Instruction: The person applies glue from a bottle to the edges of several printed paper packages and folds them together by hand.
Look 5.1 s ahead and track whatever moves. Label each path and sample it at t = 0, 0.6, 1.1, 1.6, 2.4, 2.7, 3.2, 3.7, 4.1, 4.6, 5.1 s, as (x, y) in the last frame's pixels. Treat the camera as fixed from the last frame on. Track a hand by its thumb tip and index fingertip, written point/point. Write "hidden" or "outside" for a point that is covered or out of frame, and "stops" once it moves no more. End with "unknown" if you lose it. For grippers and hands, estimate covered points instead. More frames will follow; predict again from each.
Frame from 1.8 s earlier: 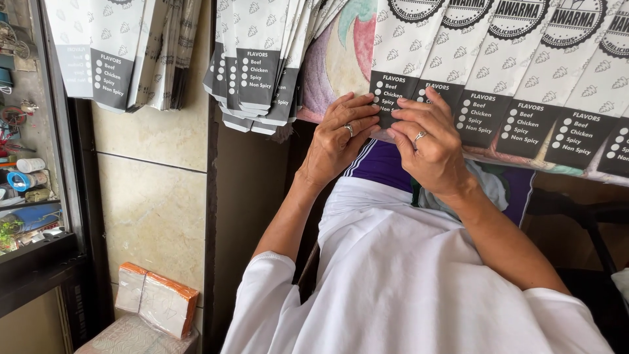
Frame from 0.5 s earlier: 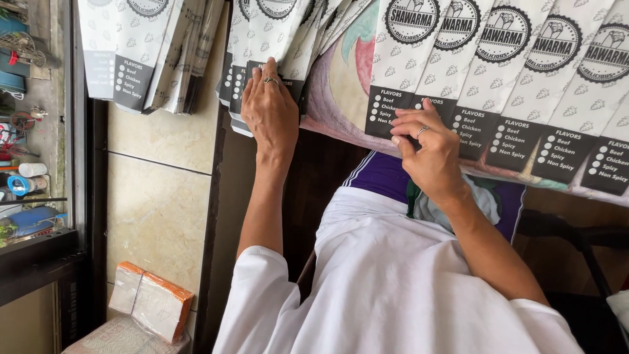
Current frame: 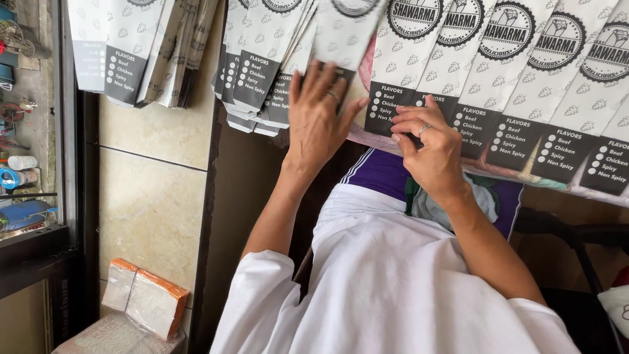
printed shawarma paper package: (348, 25) (354, 40) (352, 43) (352, 48) (357, 21) stops
left hand: (353, 93)/(342, 74) (354, 98)/(355, 80) (333, 125)/(332, 115) (332, 118)/(329, 115) (324, 111)/(335, 108) (354, 118)/(366, 109) outside outside (620, 203)/outside outside outside
right hand: (396, 131)/(394, 132) (401, 126)/(382, 126) (338, 125)/(343, 119) (339, 118)/(347, 122) (351, 120)/(349, 115) (499, 116)/(510, 105) outside outside outside outside outside

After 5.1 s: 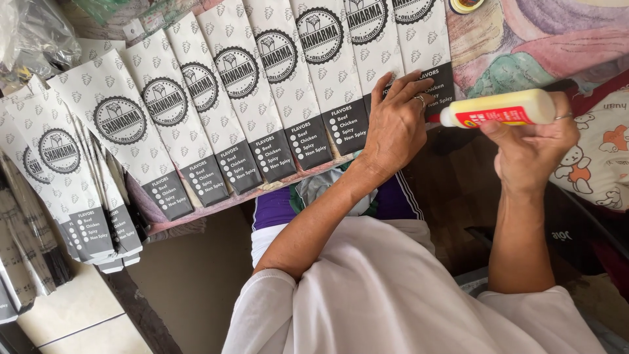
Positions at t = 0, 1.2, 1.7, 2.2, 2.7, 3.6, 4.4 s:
glue bottle with red label: (497, 110) (513, 112) (430, 131) (468, 124) (469, 124) (378, 149) (378, 153)
left hand: (417, 108)/(430, 102) (390, 124)/(388, 116) (389, 150)/(387, 115) (391, 135)/(389, 118) (364, 127)/(387, 117) (350, 167)/(345, 137) (335, 143)/(347, 138)
right hand: (485, 119)/(523, 103) (507, 116)/(540, 93) (425, 138)/(454, 119) (460, 131)/(495, 114) (464, 127)/(495, 112) (381, 152)/(406, 132) (384, 152)/(408, 134)

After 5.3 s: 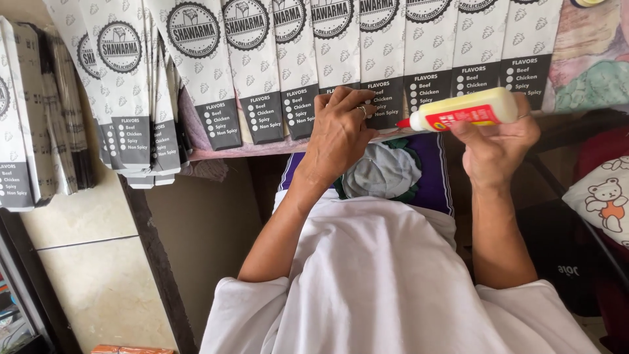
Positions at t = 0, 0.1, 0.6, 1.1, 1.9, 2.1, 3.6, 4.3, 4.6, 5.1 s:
glue bottle with red label: (462, 111) (449, 115) (461, 113) (423, 118) (417, 111) (393, 115) (397, 110) (345, 115) (370, 112) (353, 118)
left hand: (372, 131)/(372, 114) (373, 136)/(372, 114) (383, 130)/(374, 114) (360, 113)/(373, 113) (332, 130)/(333, 119) (333, 145)/(333, 122) (295, 121)/(297, 118) (298, 147)/(291, 125) (299, 136)/(292, 125) (280, 127)/(291, 125)
right hand: (456, 121)/(485, 106) (439, 124)/(467, 107) (453, 121)/(483, 106) (417, 127)/(442, 110) (415, 121)/(438, 103) (382, 127)/(407, 107) (393, 121)/(418, 104) (339, 128)/(360, 105) (362, 123)/(385, 101) (344, 128)/(366, 106)

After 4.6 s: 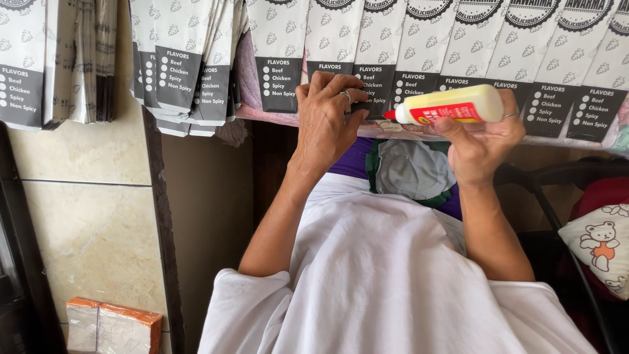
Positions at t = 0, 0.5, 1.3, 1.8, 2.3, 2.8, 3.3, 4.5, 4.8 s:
glue bottle with red label: (449, 107) (430, 110) (360, 102) (390, 99) (347, 100) (354, 101) (338, 88) (294, 96) (277, 96)
left hand: (365, 116)/(364, 103) (351, 102)/(364, 102) (314, 125)/(318, 95) (321, 115)/(317, 98) (299, 98)/(318, 96) (296, 96)/(318, 96) (271, 96)/(267, 95) (264, 107)/(266, 97) (246, 99)/(263, 96)
right hand: (438, 117)/(469, 99) (419, 118)/(448, 100) (361, 110)/(384, 93) (392, 108)/(417, 87) (350, 109)/(374, 90) (358, 107)/(379, 89) (349, 95)/(370, 72) (311, 102)/(330, 81) (297, 104)/(313, 84)

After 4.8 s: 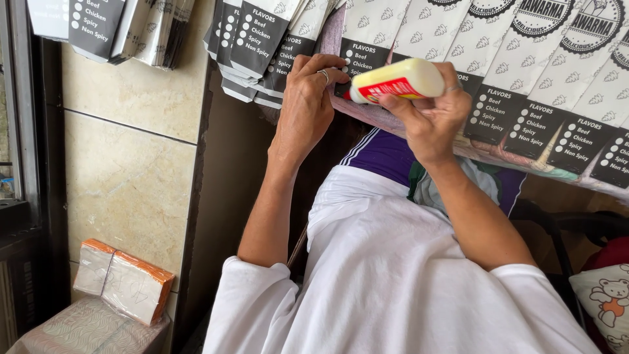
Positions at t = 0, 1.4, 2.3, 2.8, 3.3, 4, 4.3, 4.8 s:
glue bottle with red label: (395, 83) outside outside stops
left hand: (328, 77)/(346, 79) outside outside (620, 193)/outside outside outside outside outside
right hand: (385, 95)/(408, 78) outside outside outside outside outside outside outside

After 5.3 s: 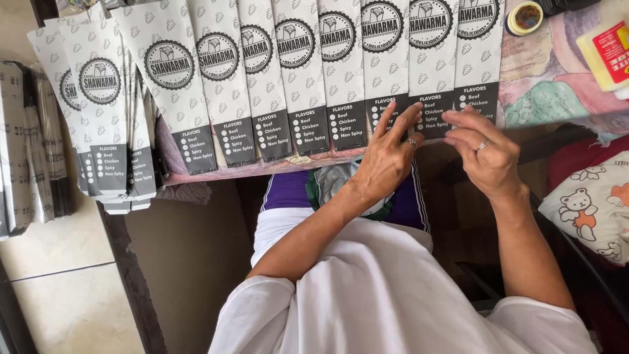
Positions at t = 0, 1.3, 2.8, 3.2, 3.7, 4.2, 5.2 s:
printed shawarma paper package: (383, 55) (383, 55) (384, 68) (384, 65) (380, 66) (372, 67) (372, 67)
left hand: (412, 137)/(419, 139) (406, 130)/(417, 119) (377, 139)/(373, 141) (373, 139)/(374, 132) (361, 142)/(377, 132) (335, 156)/(334, 145) (339, 145)/(331, 145)
right hand: (448, 131)/(445, 134) (443, 118)/(448, 119) (397, 130)/(409, 136) (392, 125)/(402, 121) (405, 126)/(401, 125) (348, 150)/(349, 142) (346, 133)/(356, 128)

